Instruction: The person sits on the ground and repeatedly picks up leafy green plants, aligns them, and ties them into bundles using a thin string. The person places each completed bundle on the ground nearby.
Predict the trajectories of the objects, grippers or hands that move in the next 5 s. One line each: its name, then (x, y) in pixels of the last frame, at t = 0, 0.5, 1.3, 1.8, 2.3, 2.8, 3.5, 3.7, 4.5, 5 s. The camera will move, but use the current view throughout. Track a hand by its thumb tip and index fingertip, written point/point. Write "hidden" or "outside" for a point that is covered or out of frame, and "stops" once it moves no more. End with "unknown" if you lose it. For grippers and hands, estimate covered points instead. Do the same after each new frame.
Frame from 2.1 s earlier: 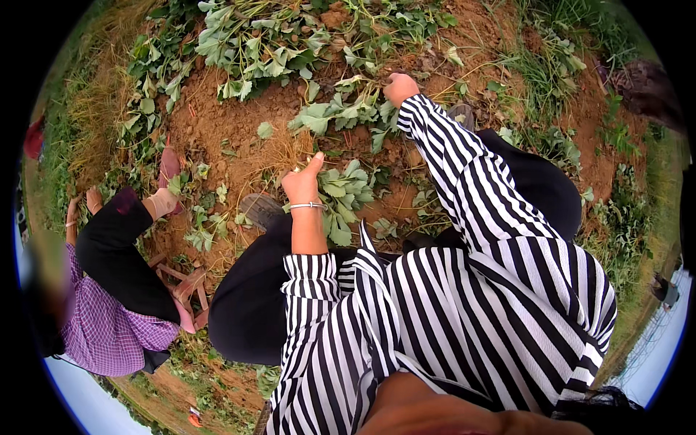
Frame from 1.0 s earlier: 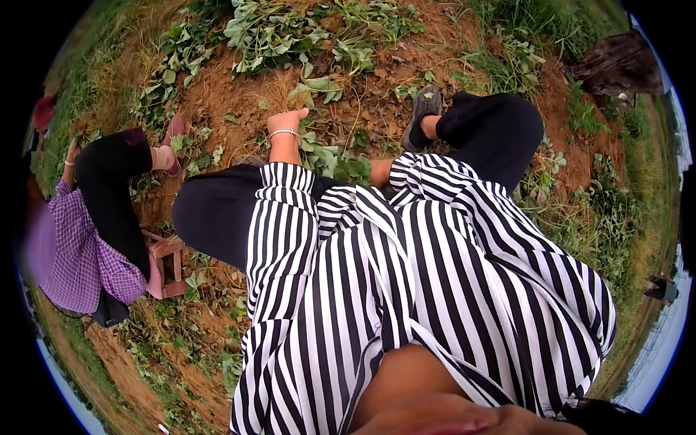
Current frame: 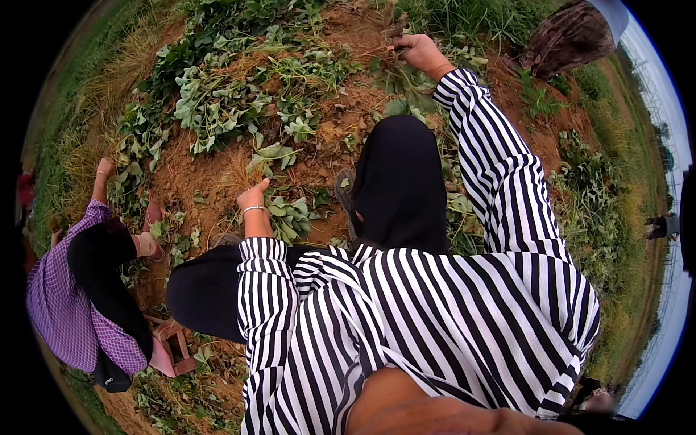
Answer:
bundle of leafy seedlings with roots: (270, 202) (268, 198) (377, 82) (368, 114) (380, 124) (385, 122) (399, 125) (402, 126) (370, 117) (389, 126)
leafy seedling with withered leaves: (400, 74) (468, 104) (421, 100) (405, 137) (420, 143) (430, 144) (431, 145) (471, 154) (444, 118) (439, 127)
left hand: (264, 179)/(254, 186) (261, 174)/(258, 182) (407, 55)/(400, 53) (396, 98)/(384, 92) (401, 110)/(389, 106) (403, 103)/(392, 101) (413, 114)/(397, 114) (413, 110)/(402, 106) (378, 94)/(358, 92) (403, 102)/(399, 104)
right hand: (398, 52)/(389, 45) (486, 85)/(481, 68) (433, 73)/(431, 65) (402, 101)/(401, 95) (439, 99)/(432, 89) (440, 112)/(442, 94) (435, 116)/(432, 107) (478, 125)/(478, 118) (450, 107)/(446, 109) (441, 116)/(439, 105)

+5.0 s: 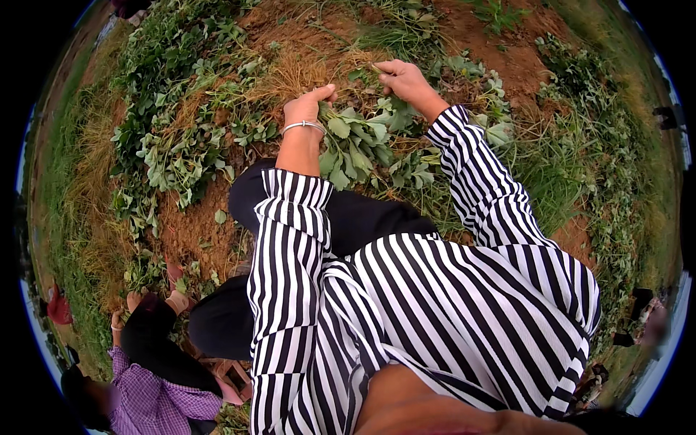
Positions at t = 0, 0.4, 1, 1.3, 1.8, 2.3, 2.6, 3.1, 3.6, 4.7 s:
bundle of leafy seedlings with roots: (326, 115) (325, 114) (322, 117) (326, 118) (324, 116) (141, 165) (147, 226) (154, 214) (171, 193) (184, 188)
leafy seedling with withered leaves: (385, 89) (354, 99) (394, 93) (389, 91) (347, 106) hidden hidden hidden hidden hidden
small green seedling: hidden hidden hidden hidden hidden (248, 129) (248, 129) (268, 135) (207, 129) (217, 114)
left hand: (329, 84)/(328, 87) (332, 83)/(330, 83) (329, 88)/(323, 88) (328, 89)/(328, 90) (326, 84)/(333, 83) (127, 149)/(127, 150) (137, 208)/(132, 211) (153, 201)/(135, 202) (173, 180)/(168, 175) (181, 165)/(177, 172)
right hand: (381, 77)/(375, 66) (347, 87)/(347, 81) (397, 74)/(395, 72) (394, 79)/(391, 75) (341, 90)/(337, 84) (304, 94)/(304, 93) (277, 113)/(274, 111) (298, 136)/(299, 129) (243, 118)/(244, 123) (251, 85)/(256, 89)

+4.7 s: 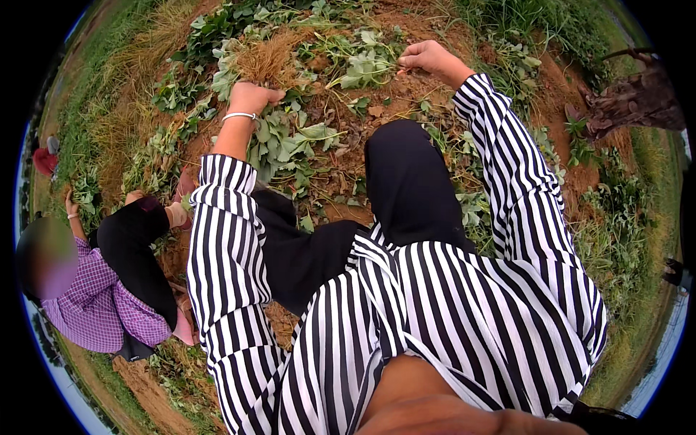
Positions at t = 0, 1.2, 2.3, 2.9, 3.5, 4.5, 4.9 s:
bundle of leafy seedlings with roots: (272, 111) (316, 79) (264, 106) (253, 120) (251, 112) (244, 122) (245, 126)
thin-stemmed green seedling: hidden (389, 49) (354, 57) (374, 62) hidden hidden hidden
long-stemmed seedling with roots: hidden hidden hidden hidden hidden (372, 80) (388, 64)
left hand: (284, 87)/(272, 91) (335, 67)/(329, 60) (275, 93)/(270, 92) (265, 110)/(255, 102) (264, 102)/(257, 94) (257, 113)/(246, 102) (258, 117)/(251, 110)
right hand: (401, 60)/(402, 66) (429, 81)/(429, 85) (379, 75)/(376, 70) (408, 84)/(409, 84) (468, 112)/(465, 112) (342, 93)/(343, 92) (396, 65)/(405, 64)

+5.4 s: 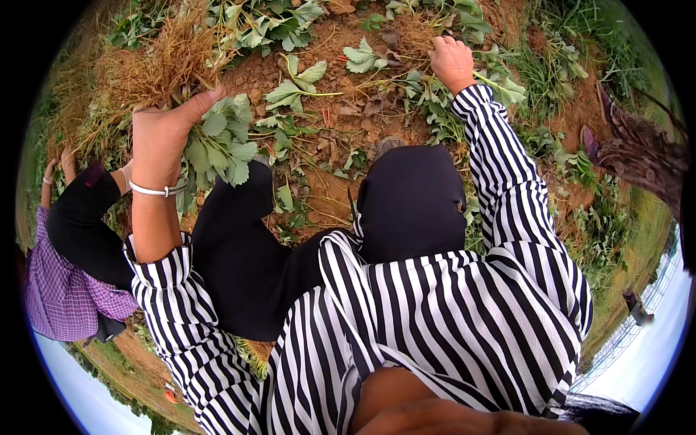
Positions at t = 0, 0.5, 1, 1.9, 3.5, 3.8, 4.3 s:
bundle of leafy seedlings with roots: (198, 107) (205, 107) (222, 101) (247, 86) (224, 93) (228, 92) (237, 83)
long-stemmed seedling with roots: (465, 67) (471, 74) (471, 74) (471, 74) (440, 20) (433, 25) (400, 57)
left hand: (211, 94)/(204, 79) (225, 91)/(217, 83) (240, 71)/(238, 70) (248, 54)/(252, 52) (232, 72)/(231, 71) (229, 80)/(228, 70) (254, 46)/(245, 60)
right hand: (432, 51)/(437, 42) (373, 89)/(369, 86) (382, 31)/(367, 28) (344, 67)/(343, 62) (411, 35)/(419, 35) (418, 30)/(429, 31) (405, 56)/(397, 43)

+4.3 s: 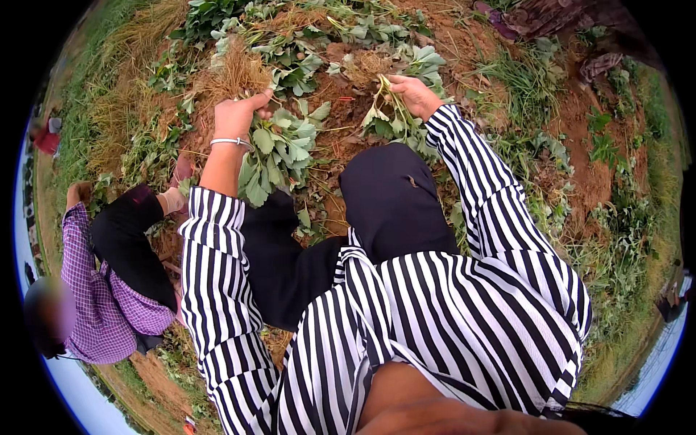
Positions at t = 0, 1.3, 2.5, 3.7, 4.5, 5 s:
bundle of leafy seedlings with roots: (261, 117) (338, 144) (289, 149) (288, 141) (327, 119) (299, 127)
long-stemmed seedling with roots: (385, 89) (379, 102) hidden hidden hidden hidden
clump of dried brown leaves: hidden hidden hidden hidden (346, 5) (478, 18)
left hand: (270, 91)/(265, 101) (339, 122)/(338, 126) (273, 115)/(277, 116) (288, 110)/(272, 94) (336, 93)/(317, 84) (323, 106)/(310, 93)
right hand: (390, 87)/(384, 78) (364, 114)/(360, 105) (430, 69)/(436, 68) (428, 50)/(444, 34) (335, 20)/(347, 35) (457, 7)/(465, 13)

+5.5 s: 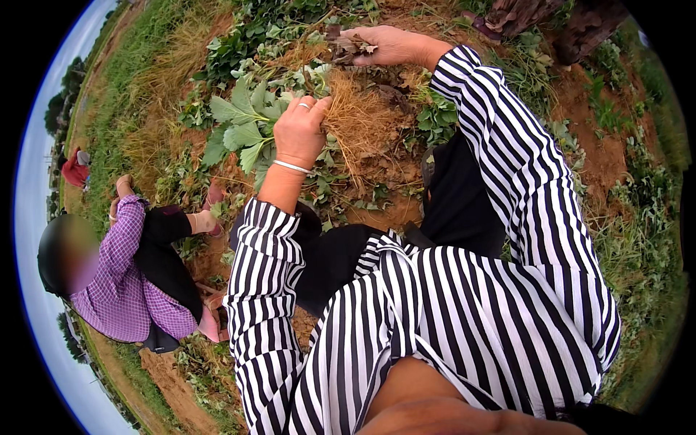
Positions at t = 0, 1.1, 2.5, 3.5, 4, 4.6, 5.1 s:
bundle of leafy seedlings with roots: (304, 117) (319, 134) (282, 124) (320, 112) (316, 112) (308, 132) (315, 144)
clump of dried brown leaves: (350, 46) (375, 73) hidden hidden hidden hidden hidden
broad-leaved seedling with roots: (435, 111) (435, 111) (403, 93) (387, 99) (359, 124) hidden hidden
left hand: (315, 118)/(329, 101) (342, 111)/(329, 96) (278, 91)/(284, 91) (326, 84)/(327, 82) (319, 87)/(313, 84) (301, 104)/(309, 99) (307, 107)/(316, 106)
right hand: (354, 59)/(342, 38) (390, 66)/(373, 61) (383, 69)/(374, 60) (355, 69)/(353, 61) (329, 101)/(322, 81) (325, 99)/(337, 99) (374, 53)/(383, 51)

